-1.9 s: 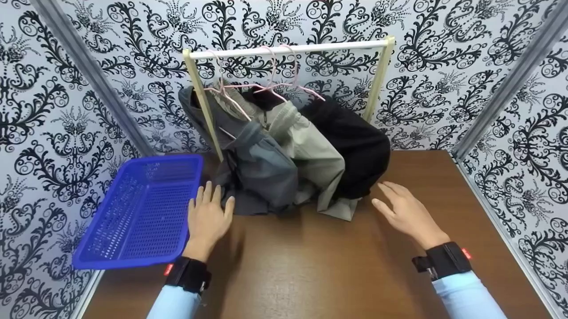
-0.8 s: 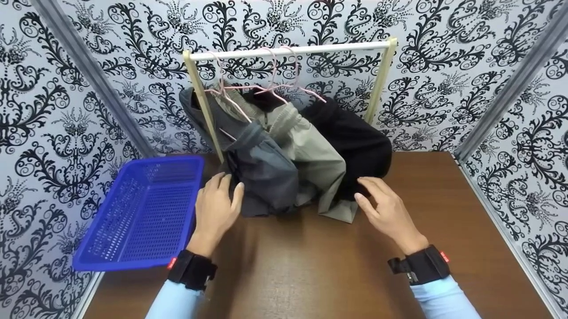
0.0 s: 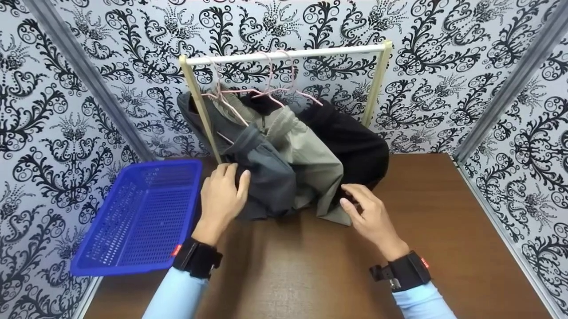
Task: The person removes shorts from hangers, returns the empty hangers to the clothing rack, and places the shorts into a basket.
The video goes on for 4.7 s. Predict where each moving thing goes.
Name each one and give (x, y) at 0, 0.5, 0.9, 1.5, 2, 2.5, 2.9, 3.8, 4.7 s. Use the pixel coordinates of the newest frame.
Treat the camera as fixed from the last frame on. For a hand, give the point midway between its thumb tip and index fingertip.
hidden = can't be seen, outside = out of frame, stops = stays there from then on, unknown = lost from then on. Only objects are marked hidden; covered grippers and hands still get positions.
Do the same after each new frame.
dark grey shorts: (254, 170) (254, 170) (254, 170) (254, 170) (269, 175) (270, 174) (271, 170) (273, 164) (270, 164)
left hand: (244, 169) (247, 160) (254, 157) (262, 150) (261, 150) (265, 152) (266, 147) (269, 147) (268, 152)
right hand: (344, 196) (333, 199) (327, 200) (321, 202) (320, 201) (322, 199) stops

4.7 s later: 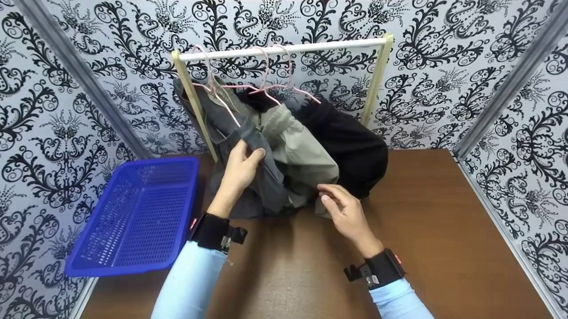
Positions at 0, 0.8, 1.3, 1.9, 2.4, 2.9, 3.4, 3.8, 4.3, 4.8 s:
dark grey shorts: (264, 168) (250, 150) (236, 153) (238, 162) (241, 171) (243, 176) (251, 182) (256, 186) (259, 191) (263, 196)
pink hanger: (215, 94) (215, 98) (220, 103) (229, 111) (236, 123) (244, 136) (261, 149) (271, 159) (281, 165) (285, 167)
left hand: (264, 150) (265, 154) (266, 158) (272, 171) (277, 182) (285, 193) (298, 205) (306, 211) (313, 217) (320, 225)

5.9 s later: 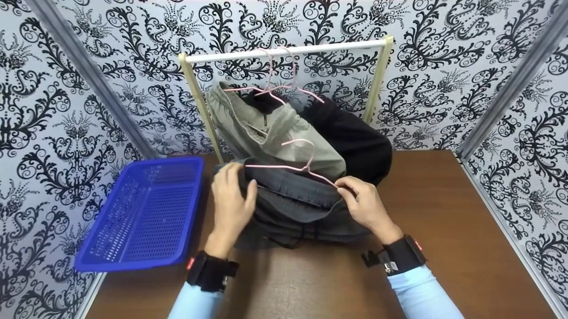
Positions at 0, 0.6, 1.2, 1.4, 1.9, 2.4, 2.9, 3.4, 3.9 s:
pink hanger: (305, 171) (315, 186) (317, 179) (313, 174) (317, 176) (317, 177) (314, 179) stops
left hand: (250, 176) (249, 183) (249, 184) (244, 180) (243, 181) (240, 187) (230, 187) (217, 189) (210, 186)
right hand: (338, 190) (346, 202) (347, 194) (352, 193) (360, 208) (366, 213) (364, 215) (359, 215) (356, 214)

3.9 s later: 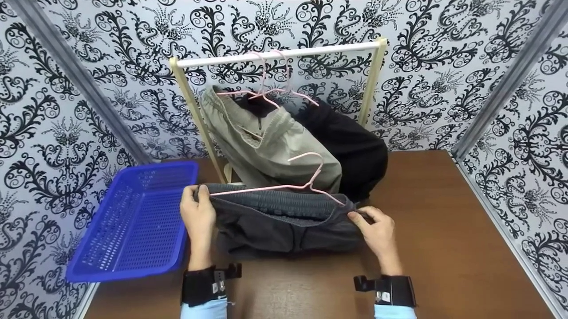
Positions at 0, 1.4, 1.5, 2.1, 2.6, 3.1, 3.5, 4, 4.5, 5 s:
pink hanger: (308, 186) (308, 177) (309, 177) (309, 175) (307, 176) (308, 176) (314, 171) (307, 172) (298, 171) (292, 172)
left hand: (204, 192) (203, 188) (204, 188) (217, 197) (209, 200) (211, 194) (214, 196) (220, 195) (228, 193) (232, 197)
right hand: (353, 217) (355, 214) (356, 213) (356, 213) (355, 213) (353, 214) (353, 213) (349, 213) (342, 212) (339, 213)

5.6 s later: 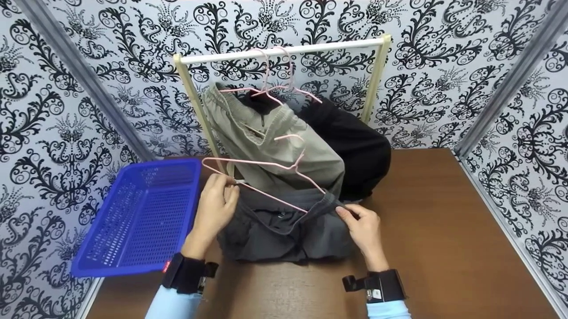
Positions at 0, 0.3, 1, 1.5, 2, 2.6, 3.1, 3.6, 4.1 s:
pink hanger: (294, 168) (291, 168) (284, 171) (279, 173) (277, 174) (276, 173) (270, 168) (263, 165) (258, 165)
left hand: (237, 187) (260, 187) (291, 188) (292, 187) (293, 187) (292, 185) (285, 181) (278, 177) (273, 176)
right hand: (340, 211) (339, 210) (334, 213) (330, 214) (329, 215) (329, 216) (335, 219) (343, 223) (349, 225)

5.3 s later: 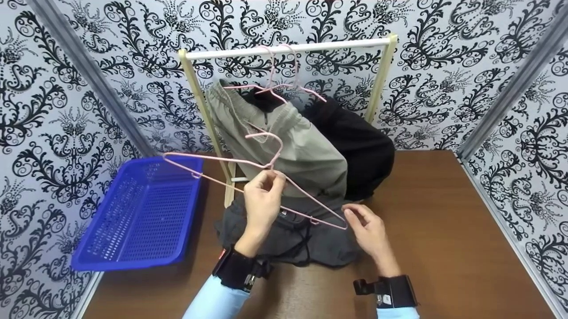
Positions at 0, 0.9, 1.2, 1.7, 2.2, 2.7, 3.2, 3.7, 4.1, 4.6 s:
pink hanger: (269, 167) (274, 173) (278, 169) (291, 158) (302, 147) (304, 137) (297, 122) (286, 108) (275, 100) (262, 92)
left hand: (285, 180) (291, 185) (292, 185) (276, 188) (260, 189) (250, 186) stops
right hand: (346, 212) (339, 224) (343, 222) (351, 218) (356, 214) (356, 208) (353, 196) (348, 183) (343, 173) (335, 160)

